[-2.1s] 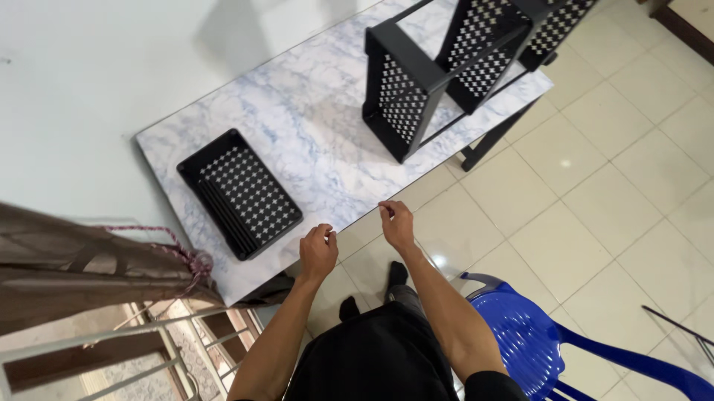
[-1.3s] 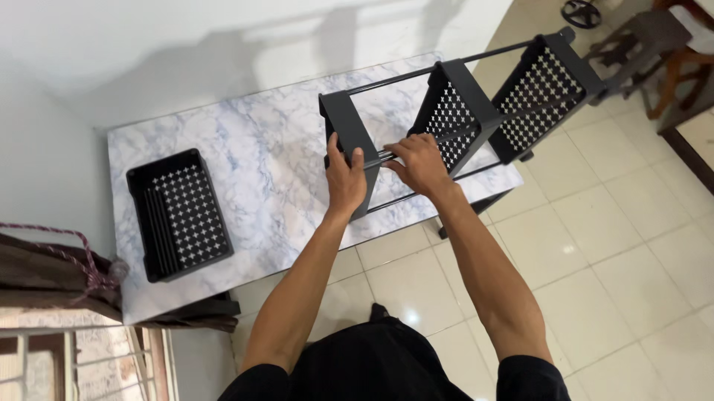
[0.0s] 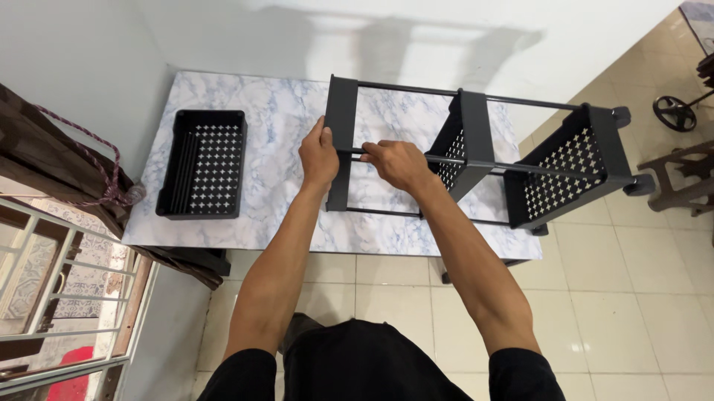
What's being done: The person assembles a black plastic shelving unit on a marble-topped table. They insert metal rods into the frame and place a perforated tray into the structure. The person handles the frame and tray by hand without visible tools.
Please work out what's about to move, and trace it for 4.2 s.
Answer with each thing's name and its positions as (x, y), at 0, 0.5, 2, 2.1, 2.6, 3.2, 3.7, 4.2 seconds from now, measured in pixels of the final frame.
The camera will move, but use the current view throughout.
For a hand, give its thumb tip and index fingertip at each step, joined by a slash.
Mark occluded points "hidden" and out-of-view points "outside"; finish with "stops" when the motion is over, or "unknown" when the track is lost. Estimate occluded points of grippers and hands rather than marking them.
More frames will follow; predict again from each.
black three-tier wheeled shelving unit: (465, 150) (435, 157) (428, 158) stops
left hand: (326, 129)/(324, 117) (292, 109)/(295, 98) (287, 89)/(287, 75) stops
right hand: (362, 158)/(366, 149) (324, 142)/(330, 139) (296, 132)/(315, 133) stops

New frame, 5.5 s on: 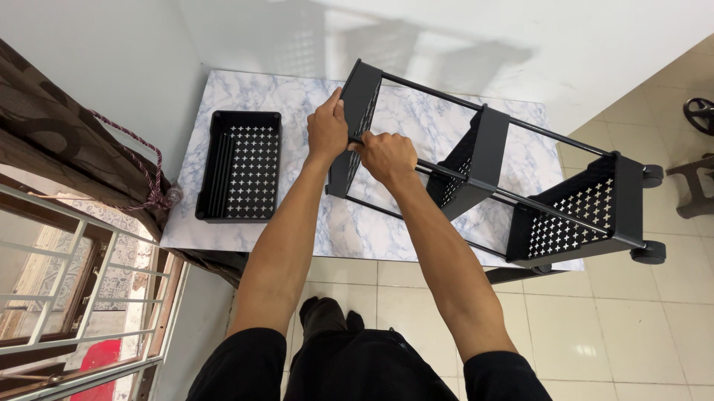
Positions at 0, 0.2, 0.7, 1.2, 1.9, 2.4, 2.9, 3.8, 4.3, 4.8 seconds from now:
left hand: (341, 101)/(340, 88) (340, 102)/(340, 89) (339, 100)/(340, 88) (340, 99)/(340, 86) (341, 98)/(341, 85) (340, 100)/(341, 88) (341, 99)/(343, 86) (339, 102)/(339, 89) (337, 110)/(336, 128) (336, 120)/(338, 126)
right hand: (350, 146)/(371, 149) (349, 147)/(372, 148) (349, 147)/(371, 147) (349, 147)/(371, 148) (349, 145)/(361, 141) (348, 145)/(360, 141) (348, 145)/(361, 144) (352, 151)/(362, 148) (385, 163)/(392, 154) (420, 201)/(427, 176)

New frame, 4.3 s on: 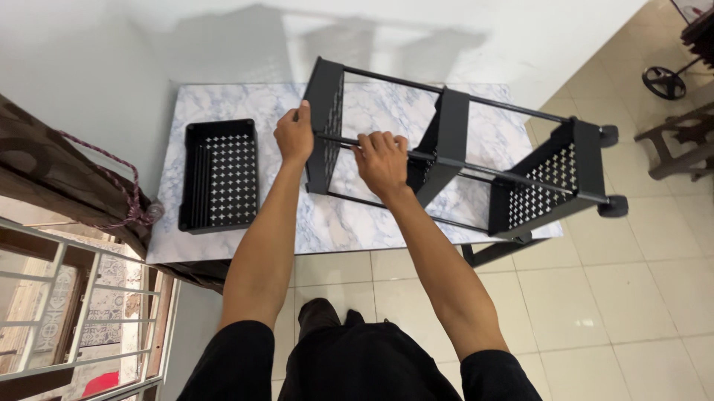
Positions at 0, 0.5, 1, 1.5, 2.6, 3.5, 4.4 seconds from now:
left hand: (304, 105)/(307, 123) (304, 114)/(308, 121) (307, 135)/(310, 135) (311, 187)/(310, 183) (312, 190)/(308, 190) (320, 168)/(316, 164) (326, 153)/(323, 148)
right hand: (356, 149)/(361, 140) (396, 182)/(398, 157) (417, 201)/(459, 186) (411, 202)/(445, 190) (417, 194)/(445, 189) (435, 169)/(459, 172) (434, 156)/(458, 161)

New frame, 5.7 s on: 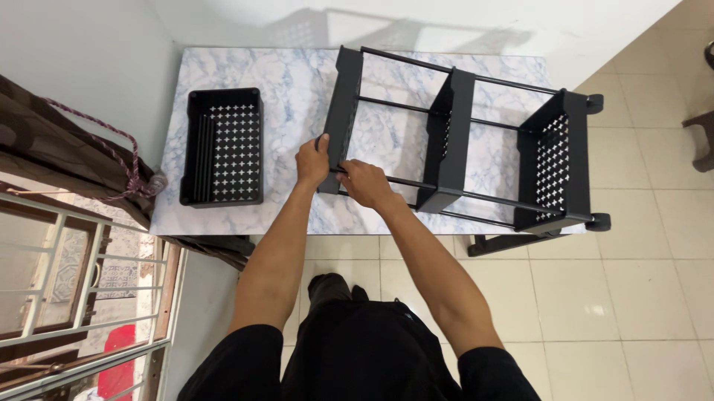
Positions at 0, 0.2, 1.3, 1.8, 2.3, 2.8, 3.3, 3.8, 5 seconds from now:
black three-tier wheeled shelving unit: (448, 145) (447, 143) (444, 140) (444, 141) (445, 142) (450, 143) (453, 142) (454, 150) (464, 153)
left hand: (326, 134)/(325, 149) (324, 136)/(324, 151) (323, 134)/(325, 151) (322, 133)/(322, 149) (325, 132)/(325, 148) (330, 134)/(328, 148) (318, 140)/(322, 162) (329, 176)/(324, 176) (312, 159)/(308, 159)
right hand: (339, 178)/(343, 168) (336, 174)/(343, 171) (332, 173)/(347, 174) (330, 173)/(347, 174) (334, 173)/(347, 176) (345, 178)/(353, 171) (428, 217)/(450, 209) (424, 212)/(462, 206) (447, 167)/(493, 165)

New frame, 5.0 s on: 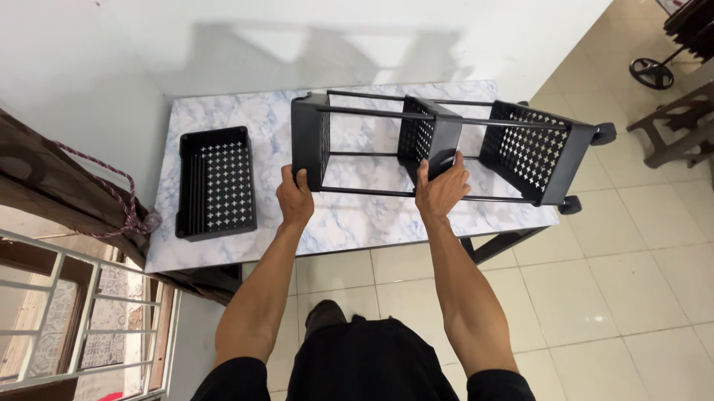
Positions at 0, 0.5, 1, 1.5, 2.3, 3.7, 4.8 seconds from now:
black three-tier wheeled shelving unit: (433, 145) (423, 128) (418, 120) (417, 129) (411, 128) stops
left hand: (303, 169)/(299, 171) (290, 135)/(291, 141) (286, 108)/(287, 117) (286, 101)/(285, 113) (286, 98)/(290, 117) stops
right hand: (422, 161)/(459, 153) (422, 129)/(460, 118) (400, 146)/(433, 111) (396, 140)/(427, 111) (302, 136)/(310, 128) (301, 133)/(313, 131) (299, 135)/(316, 135)

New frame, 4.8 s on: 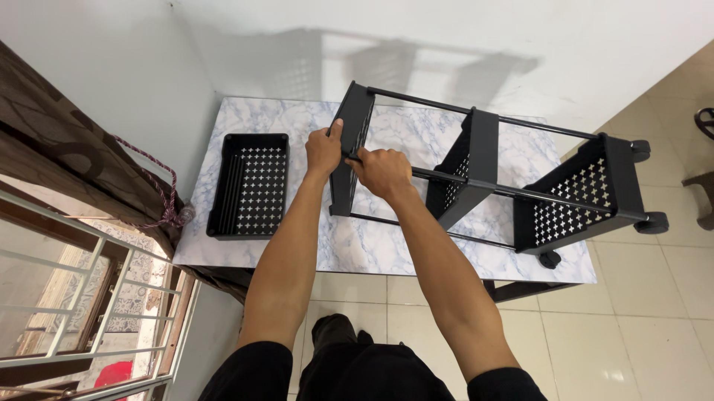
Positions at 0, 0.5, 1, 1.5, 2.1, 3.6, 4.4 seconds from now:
black three-tier wheeled shelving unit: (467, 169) (467, 169) (466, 174) (471, 173) (468, 171) (476, 179) (465, 193)
left hand: (339, 119)/(337, 144) (343, 120)/(341, 143) (344, 123)/(341, 146) (337, 130)/(343, 146) (343, 203)/(337, 196) (344, 180)/(344, 170) (350, 175)/(349, 172)
right hand: (348, 163)/(365, 164) (352, 169)/(364, 165) (372, 179)/(377, 164) (438, 218)/(458, 211) (442, 216)/(470, 207) (462, 185)/(489, 188) (460, 184)/(482, 194)

